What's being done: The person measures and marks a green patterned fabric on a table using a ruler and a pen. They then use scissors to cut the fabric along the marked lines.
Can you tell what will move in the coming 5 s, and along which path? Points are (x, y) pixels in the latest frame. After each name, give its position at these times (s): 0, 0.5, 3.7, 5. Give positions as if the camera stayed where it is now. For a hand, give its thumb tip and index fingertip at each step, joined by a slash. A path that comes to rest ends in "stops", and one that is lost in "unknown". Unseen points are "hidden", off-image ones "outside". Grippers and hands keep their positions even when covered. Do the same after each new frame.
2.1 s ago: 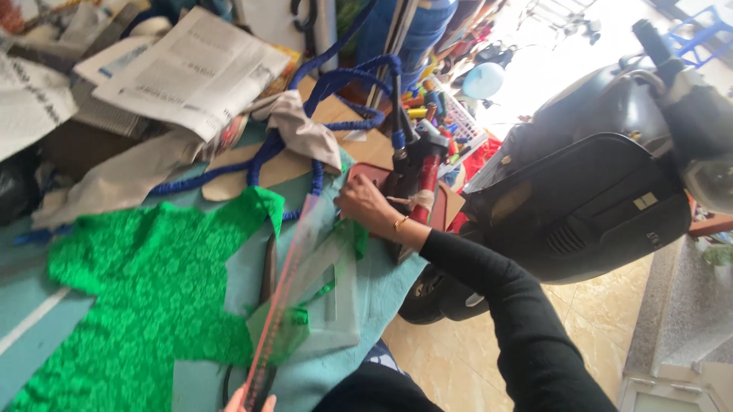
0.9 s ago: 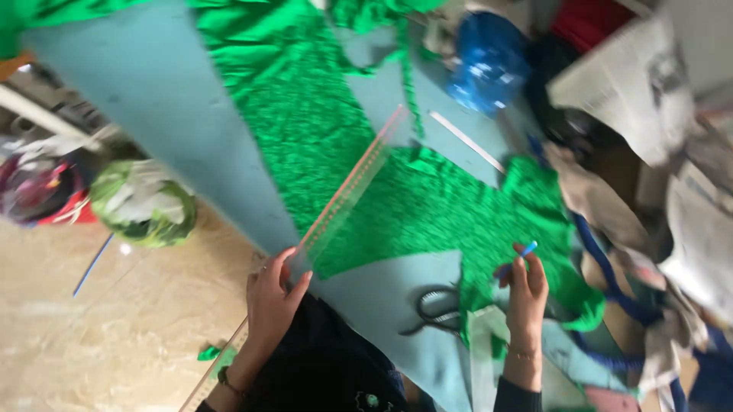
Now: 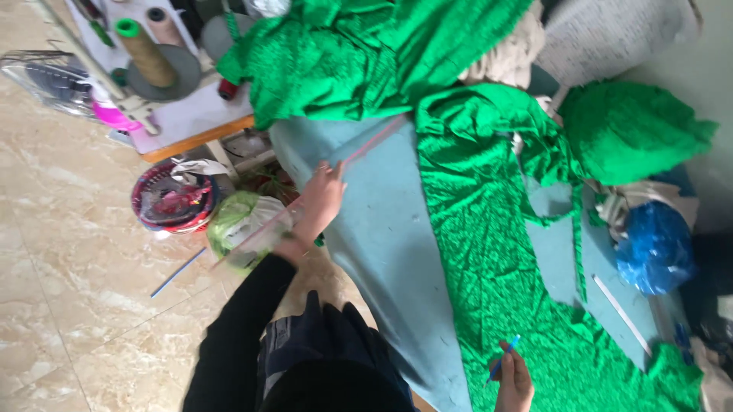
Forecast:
long clear pink ruler: (312, 192) (290, 173) hidden hidden
blue pen: (504, 357) (432, 285) hidden hidden
left hand: (343, 184)/(341, 161) (367, 213)/(391, 217) (399, 238)/(401, 233) outside
right hand: (508, 354)/(504, 342) (437, 284)/(432, 279) outside outside

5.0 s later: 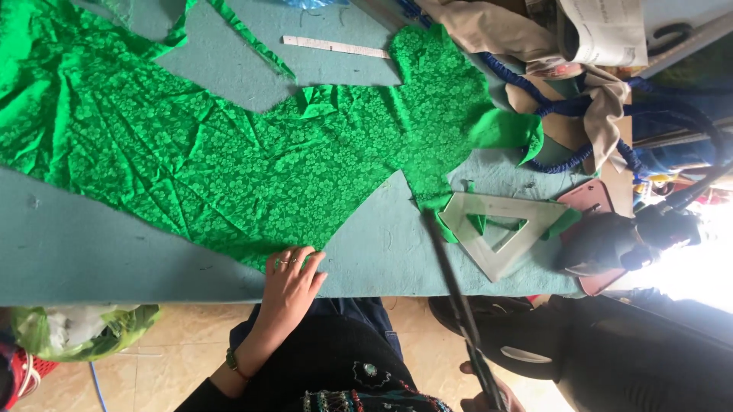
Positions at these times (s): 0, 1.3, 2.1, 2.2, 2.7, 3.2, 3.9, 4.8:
large black tailor scissors: (465, 318) (499, 185) (469, 148) (469, 148) (469, 146) (469, 146) (469, 146) (447, 150)
left hand: (324, 271)/(321, 255) (417, 212)/(400, 185) (416, 203)/(386, 179) stops
right hand: (479, 397)/(461, 365) (513, 185)/(484, 182) (486, 149)/(453, 146) (485, 151)/(453, 146) (482, 152)/(449, 144) (482, 154)/(447, 143) (477, 152)/(444, 144) (460, 158)/(434, 150)

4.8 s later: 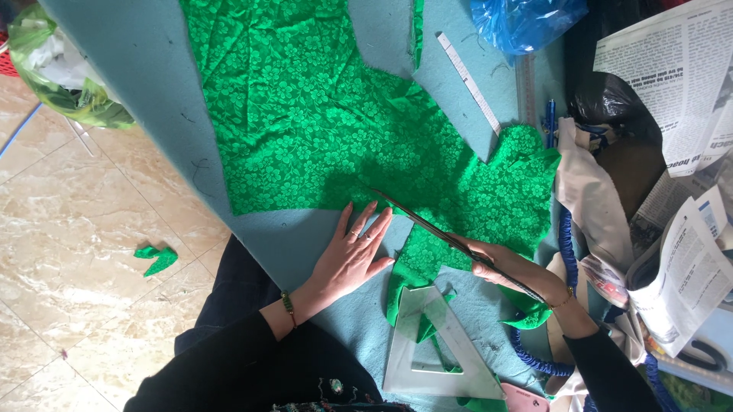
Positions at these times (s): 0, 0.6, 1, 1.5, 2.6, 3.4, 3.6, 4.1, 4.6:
large black tailor scissors: (464, 250) (463, 250) (458, 249) (455, 246) (417, 218) (389, 195) (389, 195) (361, 173) (347, 164)
left hand: (393, 258)/(391, 216) (393, 258)/(392, 216) (393, 258)/(392, 217) (393, 256)/(393, 215) (392, 256)/(392, 217) (391, 255)/(394, 218) (390, 255)/(393, 218) (386, 258)/(390, 217) (381, 269)/(389, 227)
right hand: (468, 266)/(453, 239) (466, 264)/(451, 236) (458, 263)/(444, 239) (460, 264)/(451, 242) (427, 239)/(414, 224) (383, 209)/(383, 193) (393, 207)/(388, 198) (363, 184)/(362, 183) (351, 181)/(344, 179)

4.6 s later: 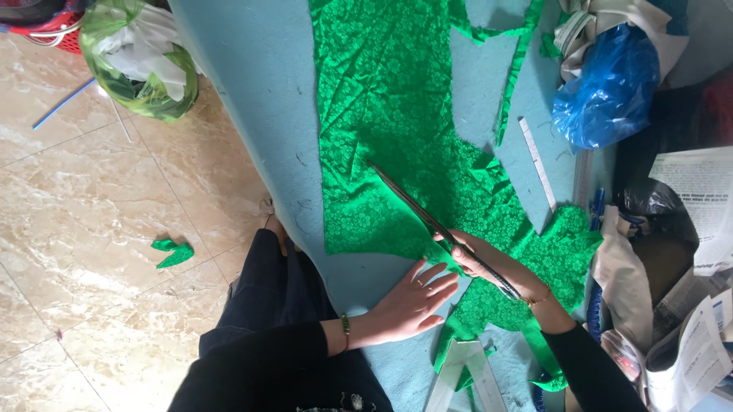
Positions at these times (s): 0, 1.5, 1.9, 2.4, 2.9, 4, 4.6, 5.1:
large black tailor scissors: (441, 231) (409, 200) (394, 187) (390, 186) (389, 188) (483, 365) outside (473, 334)
triangular green fabric offcut: hidden hidden hidden hidden hidden (404, 289) outside outside
left hand: (442, 322)/(457, 286) (332, 156)/(319, 132) (331, 157)/(316, 124) (331, 158)/(317, 122) (331, 161)/(317, 127) (445, 357)/(435, 360) (447, 330)/(451, 315) (402, 189)/(414, 195)
right hand: (451, 252)/(429, 239) (415, 214)/(402, 213) (399, 202)/(386, 201) (394, 198)/(384, 202) (393, 197)/(383, 205) (462, 386)/(452, 359) outside (457, 337)/(476, 342)

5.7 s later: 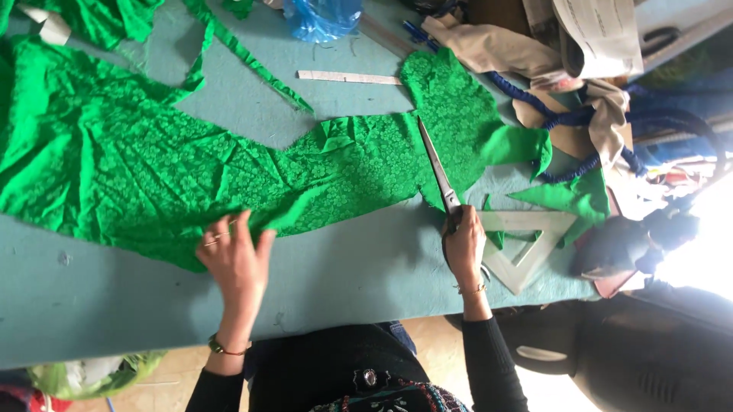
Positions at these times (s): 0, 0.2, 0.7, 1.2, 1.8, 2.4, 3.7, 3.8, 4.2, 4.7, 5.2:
large black tailor scissors: (450, 200) (448, 203) (414, 220) (281, 276) (438, 209) (475, 273) (499, 260) (499, 259) (500, 261) (496, 258) (465, 248)
large green patterned fabric: (258, 189) (253, 188) (250, 188) (197, 203) (221, 198) (262, 196) (299, 203) stops
left hand: (269, 235)/(248, 215) (251, 220)/(241, 217) (194, 206)/(184, 209) outside (343, 297)/(346, 269) (396, 287)/(388, 277) (434, 262)/(434, 269) (434, 263)/(435, 269) (433, 262)/(435, 270) (437, 263)/(435, 273) (441, 267)/(437, 270)
right hand: (449, 223)/(458, 213) (448, 221)/(455, 211) (413, 239)/(419, 224) (279, 300)/(285, 289) (438, 226)/(449, 218) (467, 291)/(469, 286) (524, 273)/(484, 257) (522, 274)/(484, 256) (517, 276)/(479, 255) (517, 270)/(483, 259) (485, 256)/(454, 252)

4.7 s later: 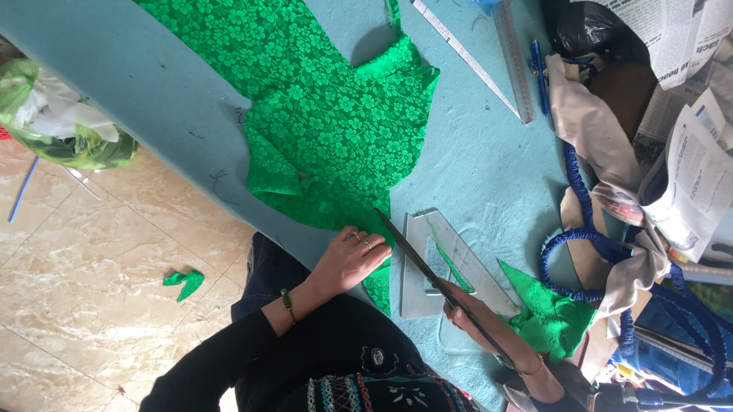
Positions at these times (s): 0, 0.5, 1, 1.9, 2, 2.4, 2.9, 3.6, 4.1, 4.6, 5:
large black tailor scissors: (442, 288) (423, 259) (417, 247) (403, 231) (396, 225) (392, 214) (388, 210) (364, 187) (345, 167) (332, 149) (319, 136)
large green patterned fabric: (318, 106) (314, 106) (312, 103) (311, 99) (311, 100) (310, 99) (309, 95) (306, 86) (300, 78) (299, 74) (294, 67)
left hand: (387, 248)/(379, 256) (389, 253)/(382, 254) (388, 252)/(380, 256) (387, 254)/(380, 256) (388, 253)/(381, 256) (388, 255)/(383, 255) (386, 254)/(381, 256) (385, 254)/(378, 258) (382, 256)/(373, 259) (381, 255)/(375, 255) (373, 259)/(373, 255)
right hand: (452, 310)/(430, 283) (435, 276)/(410, 258) (426, 261)/(404, 249) (413, 244)/(392, 235) (409, 239)/(388, 231) (402, 227)/(385, 219) (397, 222)/(380, 219) (373, 196)/(361, 201) (353, 176)/(344, 183) (339, 155)/(334, 169) (324, 141)/(319, 147)

